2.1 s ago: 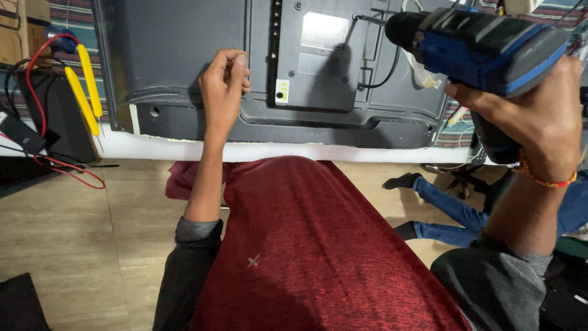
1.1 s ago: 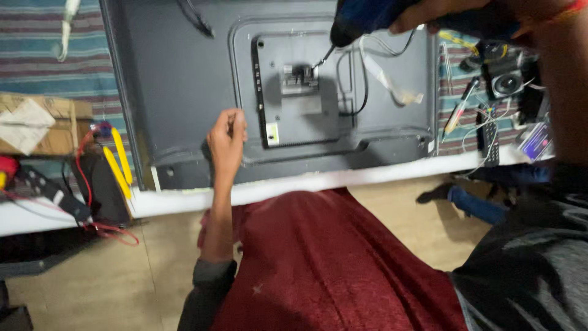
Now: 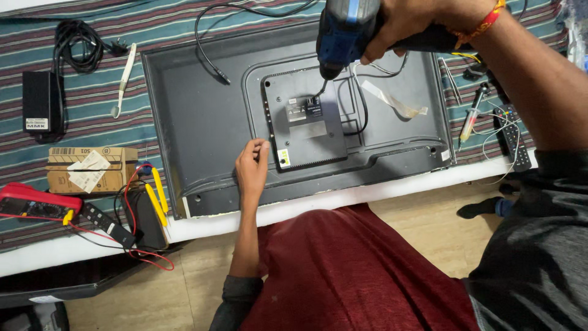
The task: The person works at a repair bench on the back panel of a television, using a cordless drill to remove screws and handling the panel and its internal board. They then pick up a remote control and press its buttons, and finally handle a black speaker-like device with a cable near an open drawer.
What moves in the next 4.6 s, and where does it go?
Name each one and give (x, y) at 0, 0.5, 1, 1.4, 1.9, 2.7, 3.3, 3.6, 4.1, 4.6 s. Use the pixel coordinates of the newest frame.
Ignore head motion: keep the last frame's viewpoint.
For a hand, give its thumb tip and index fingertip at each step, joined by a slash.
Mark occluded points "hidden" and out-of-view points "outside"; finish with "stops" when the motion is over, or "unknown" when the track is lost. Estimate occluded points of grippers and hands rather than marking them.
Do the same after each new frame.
blue and black cordless drill: (358, 28) (358, 32) (276, 105) (148, 89) (66, 82) hidden hidden hidden hidden hidden
black cable with connector: (200, 28) (200, 28) (200, 28) (200, 28) (200, 28) (230, 98) (243, 123) (244, 124) stops
left hand: (266, 144)/(263, 142) (268, 142)/(265, 140) (307, 165)/(292, 142) (204, 119)/(181, 129) (109, 84)/(86, 103) (230, 103)/(226, 100) (274, 152)/(265, 140) (278, 151)/(270, 142) (270, 152)/(269, 142) (285, 153)/(276, 145)
right hand: (367, 63)/(361, 37) (364, 70)/(364, 46) (271, 132)/(273, 109) (276, 151)/(264, 136) (308, 173)/(302, 167) (336, 169)/(331, 163) (359, 148)/(356, 143) (355, 138)/(354, 133) stops

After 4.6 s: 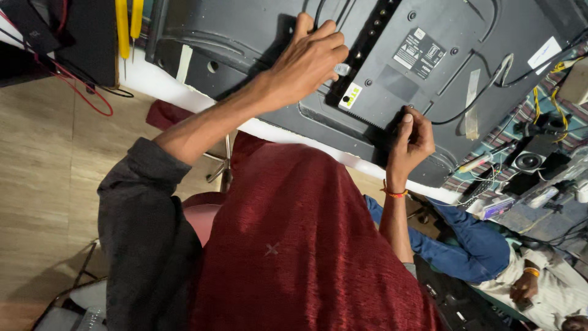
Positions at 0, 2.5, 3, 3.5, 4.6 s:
black flat-screen television: (381, 53) (381, 53) (381, 53) (384, 62) outside
black cable with connector: (322, 9) (360, 34) (360, 34) (360, 34) hidden

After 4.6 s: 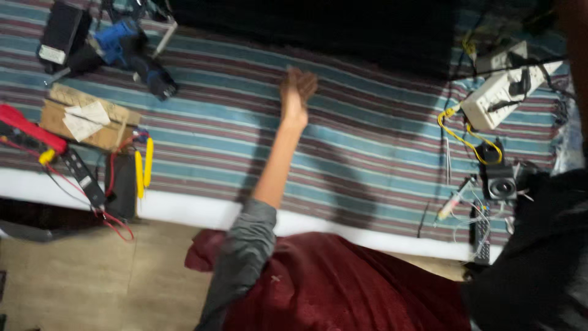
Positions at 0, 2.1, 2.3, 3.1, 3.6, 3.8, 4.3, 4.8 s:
black flat-screen television: (322, 26) hidden hidden outside stops

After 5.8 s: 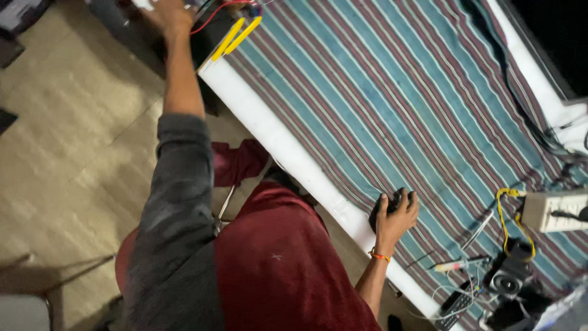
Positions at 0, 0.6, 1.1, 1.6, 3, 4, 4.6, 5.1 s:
slim black remote with silver band: hidden (357, 194) (395, 291) (365, 288) (394, 279) (396, 291) (398, 289) (399, 287)
left hand: (195, 1)/outside (338, 200)/(343, 173) (343, 278)/(346, 260) (317, 277)/(311, 262) outside/(206, 330) (370, 196)/(373, 174) stops
right hand: (383, 196)/(404, 190) (364, 180)/(373, 168) (409, 250)/(398, 247) (366, 252)/(378, 242) (401, 241)/(398, 240) (409, 249)/(406, 246) (411, 248)/(408, 244) (410, 247)/(408, 242)

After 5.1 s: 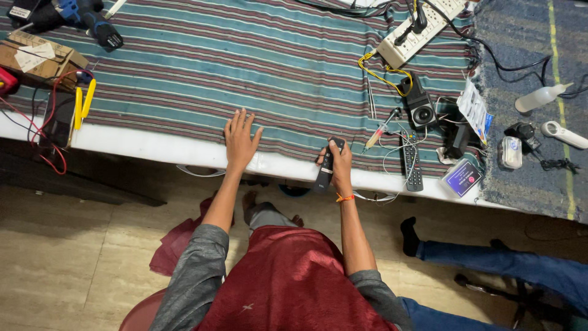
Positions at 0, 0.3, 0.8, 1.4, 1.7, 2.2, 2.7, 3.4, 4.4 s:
slim black remote with silver band: (329, 164) (329, 162) (323, 137) (307, 124) (309, 123) (314, 121) (319, 122) (289, 139) (316, 125)
left hand: (264, 124)/(254, 108) (263, 123)/(253, 108) (263, 123)/(253, 108) (262, 123)/(253, 108) (263, 122)/(254, 108) (262, 124)/(253, 109) (262, 123)/(253, 109) (273, 139)/(268, 122) (265, 129)/(263, 120)
right hand: (332, 140)/(329, 139) (332, 135)/(332, 138) (305, 130)/(314, 134) (300, 134)/(317, 116) (301, 133)/(321, 115) (308, 131)/(327, 119) (316, 133)/(330, 124) (299, 144)/(302, 135) (318, 132)/(332, 119)

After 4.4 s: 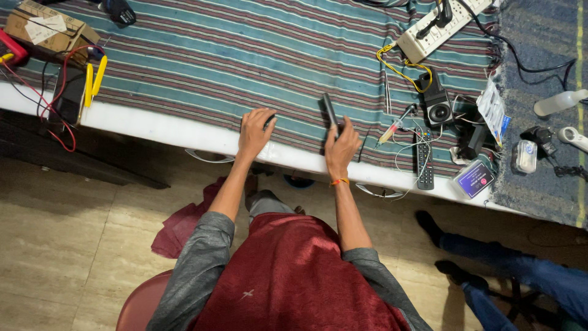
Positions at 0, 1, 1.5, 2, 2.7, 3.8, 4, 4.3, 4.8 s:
slim black remote with silver band: (330, 117) (336, 117) (327, 112) (320, 116) (319, 114) (319, 113) (318, 114) (317, 115) (321, 103)
right hand: (332, 123)/(346, 112) (330, 126)/(346, 116) (328, 129)/(343, 112) (317, 133)/(330, 119) (316, 129)/(334, 117) (317, 130)/(333, 117) (315, 130)/(333, 117) (312, 130)/(333, 113) (313, 114)/(330, 105)

